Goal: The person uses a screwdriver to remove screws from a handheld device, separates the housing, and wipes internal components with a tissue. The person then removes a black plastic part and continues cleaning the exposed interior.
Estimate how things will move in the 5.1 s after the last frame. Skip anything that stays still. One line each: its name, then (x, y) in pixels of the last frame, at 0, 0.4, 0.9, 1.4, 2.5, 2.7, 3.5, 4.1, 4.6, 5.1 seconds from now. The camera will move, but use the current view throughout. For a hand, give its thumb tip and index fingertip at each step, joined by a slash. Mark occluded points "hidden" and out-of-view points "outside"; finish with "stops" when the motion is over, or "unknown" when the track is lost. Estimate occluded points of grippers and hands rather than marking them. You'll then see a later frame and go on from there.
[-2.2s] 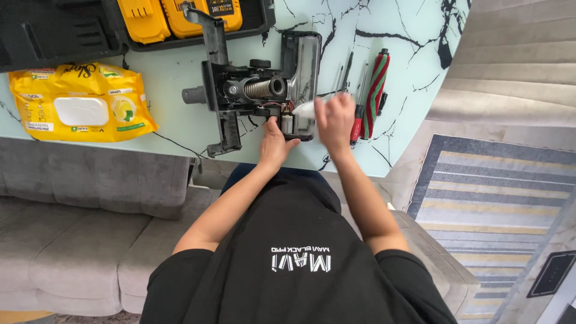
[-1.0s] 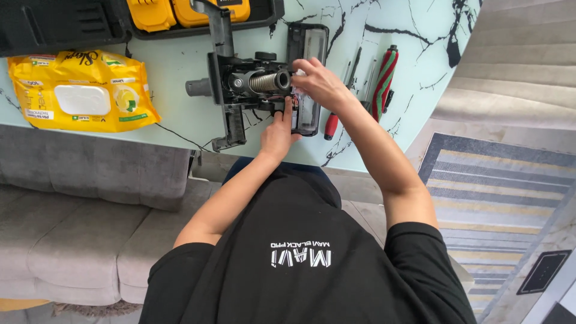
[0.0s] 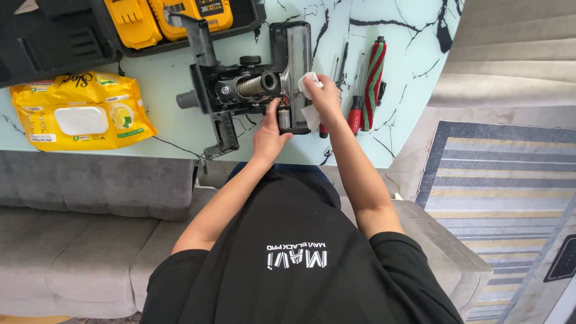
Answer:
white tissue: (309, 97) (319, 99) (315, 110) (313, 108) (264, 95) (227, 91) (217, 53) (259, 114) (258, 149) hidden
left hand: (291, 135)/(275, 98) (285, 130)/(275, 116) (272, 114)/(279, 109) (271, 109)/(278, 111) (215, 97)/(213, 89) (215, 97)/(216, 89) (213, 112)/(223, 98) (214, 105)/(219, 94) stops
right hand: (303, 77)/(310, 76) (322, 69)/(305, 78) (310, 92)/(299, 78) (318, 78)/(304, 80) (271, 105)/(274, 76) (240, 113)/(228, 102) (223, 53)/(212, 27) (252, 128)/(246, 122) (258, 130)/(260, 126) (223, 142)/(221, 127)

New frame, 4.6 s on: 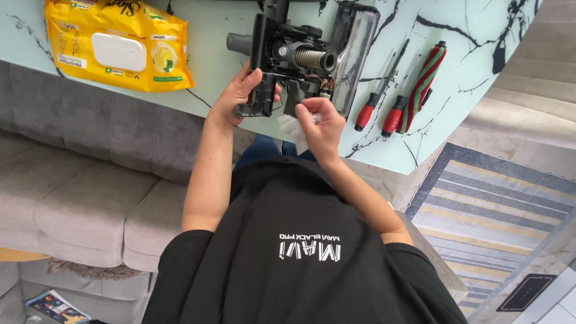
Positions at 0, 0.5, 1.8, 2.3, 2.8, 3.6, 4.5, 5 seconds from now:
white tissue: (295, 129) hidden (326, 119) (320, 121) (344, 124) (329, 100) (321, 94) (307, 94)
left hand: (257, 72)/(268, 59) (259, 73)/(270, 61) (306, 113)/(310, 116) (301, 112)/(304, 116) (309, 120)/(296, 106) (320, 123)/(308, 93) (314, 123)/(308, 102) (305, 103)/(293, 93)
right hand: (301, 109)/(304, 106) (263, 113)/(264, 97) (326, 117)/(328, 123) (342, 121)/(350, 121) (342, 125)/(349, 123) (329, 114)/(325, 98) (324, 102)/(316, 91) (310, 99)/(307, 86)

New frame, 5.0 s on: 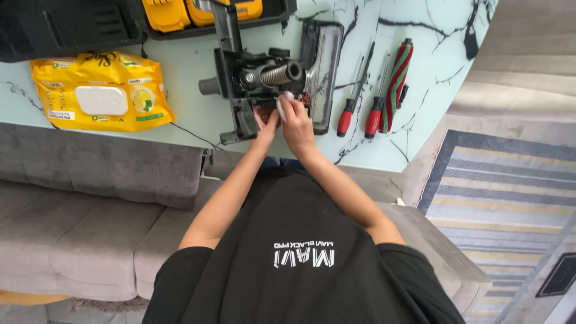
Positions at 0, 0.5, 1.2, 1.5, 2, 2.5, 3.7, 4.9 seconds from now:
white tissue: (283, 105) (299, 98) (295, 64) (314, 57) (308, 60) (299, 91) (292, 60) (275, 56)
vacuum cleaner floor head with hose and clear window: (284, 76) (282, 77) (282, 75) (283, 74) (282, 76) (278, 85) (273, 80) (272, 83)
black plastic housing cover: (229, 74) (227, 73) (235, 68) (237, 67) (234, 66) (223, 77) (218, 66) (217, 71)
left hand: (287, 112)/(274, 104) (270, 93)/(257, 96) (265, 96)/(269, 106) (264, 96)/(270, 102) (274, 98)/(282, 102) (276, 77)/(287, 90) (269, 83)/(286, 90) (265, 81)/(278, 91)
right hand: (286, 110)/(280, 98) (304, 91)/(304, 83) (310, 38)/(303, 48) (337, 34)/(323, 39) (306, 55)/(312, 40) (297, 90)/(293, 80) (298, 57)/(295, 43) (286, 62)/(269, 49)

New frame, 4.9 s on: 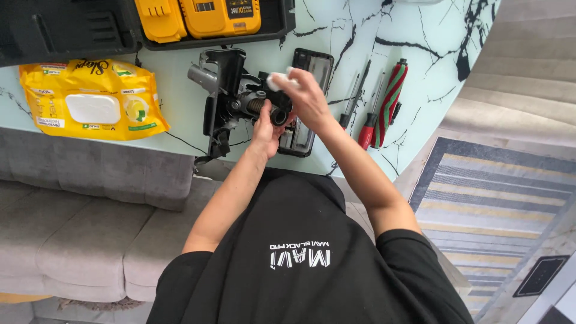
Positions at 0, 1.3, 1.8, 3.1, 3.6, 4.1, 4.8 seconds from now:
white tissue: (277, 81) hidden (317, 74) (301, 143) (232, 53) (297, 139) (320, 169)
vacuum cleaner floor head with hose and clear window: (272, 103) (273, 107) (274, 104) (274, 111) (276, 107) (275, 109) (296, 115)
black plastic housing cover: (220, 103) (227, 105) (227, 105) (227, 105) (220, 104) (229, 105) (257, 115)
left hand: (265, 100)/(277, 109) (305, 156)/(302, 122) (306, 154)/(305, 122) (255, 125)/(249, 111) (224, 104)/(218, 83) (226, 102)/(223, 84) (251, 116)/(250, 95)
right hand: (287, 87)/(272, 75) (306, 68)/(304, 61) (317, 83)/(307, 80) (308, 139)/(307, 123) (238, 65)/(234, 54) (305, 114)/(307, 123) (326, 147)/(335, 140)

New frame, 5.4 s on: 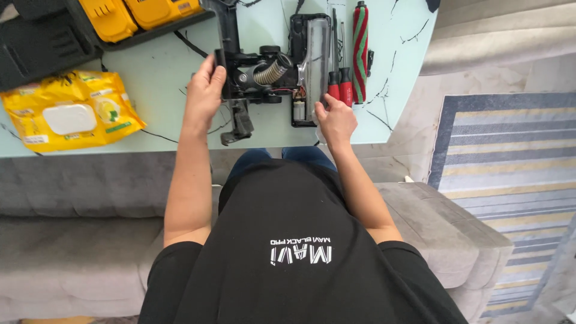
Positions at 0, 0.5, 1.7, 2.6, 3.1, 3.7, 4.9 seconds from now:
white tissue: (319, 129) (323, 134) hidden (344, 11) (377, 114) (380, 171) (347, 169)
vacuum cleaner floor head with hose and clear window: (277, 74) (266, 76) (275, 87) (267, 88) (258, 118) (285, 144) (283, 133)
black plastic housing cover: (229, 70) (215, 82) (240, 63) (193, 58) (193, 58) (193, 58) (274, 66)
left hand: (222, 71)/(219, 53) (203, 115)/(187, 103) (232, 110)/(228, 66) (218, 113)/(233, 88) (219, 144)/(230, 93) (231, 137)/(249, 121) (278, 90)/(245, 31)
right hand: (318, 104)/(328, 97) (322, 122)/(320, 114) (326, 122)/(321, 112) (303, 13)/(302, 24) (323, 109)/(326, 96) (331, 184)/(334, 174) (314, 172)/(314, 164)

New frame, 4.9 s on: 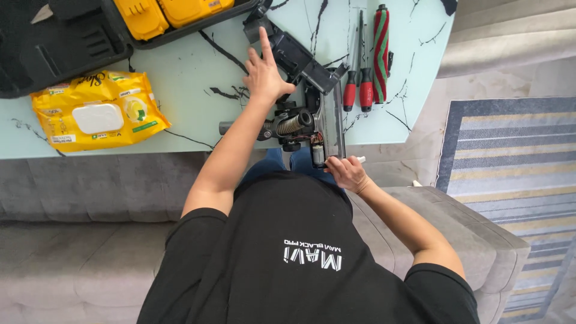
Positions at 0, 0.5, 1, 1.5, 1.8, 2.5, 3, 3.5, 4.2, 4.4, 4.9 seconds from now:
white tissue: (359, 161) (351, 144) hidden hidden hidden hidden hidden (414, 110) (391, 105) (392, 105) (396, 108)
vacuum cleaner floor head with hose and clear window: (297, 123) (293, 104) (294, 74) (291, 63) stops
black plastic housing cover: (290, 56) (281, 55) (309, 44) (360, 38) (368, 33) (359, 39) (350, 51) (354, 57) (364, 55) (360, 54) (350, 56)
thick red-handled screwdriver: (365, 82) (365, 82) (365, 82) (365, 82) (365, 82) (425, 71) (449, 68) stops
slim red-handled screwdriver: (351, 84) (351, 84) (351, 84) (351, 84) (351, 84) (351, 84) (351, 84) (432, 70) (417, 81) stops
left hand: (290, 87)/(260, 29) (271, 93)/(230, 22) (282, 92)/(254, 9) (305, 96)/(299, 15) (307, 99)/(295, 21) (300, 102)/(286, 24) (292, 106)/(289, 33) (292, 110)/(295, 38) (301, 111)/(303, 39) (299, 111)/(301, 41) (314, 112)/(298, 50)
right hand: (326, 165)/(326, 157) (315, 149)/(319, 140) (299, 124)/(303, 111) (378, 69)/(396, 58) (385, 71)/(407, 58) (399, 88)/(412, 79) (352, 82)/(363, 79) (425, 79)/(431, 68) (360, 80)/(369, 76) (350, 86)/(356, 88) (384, 68)/(377, 73)

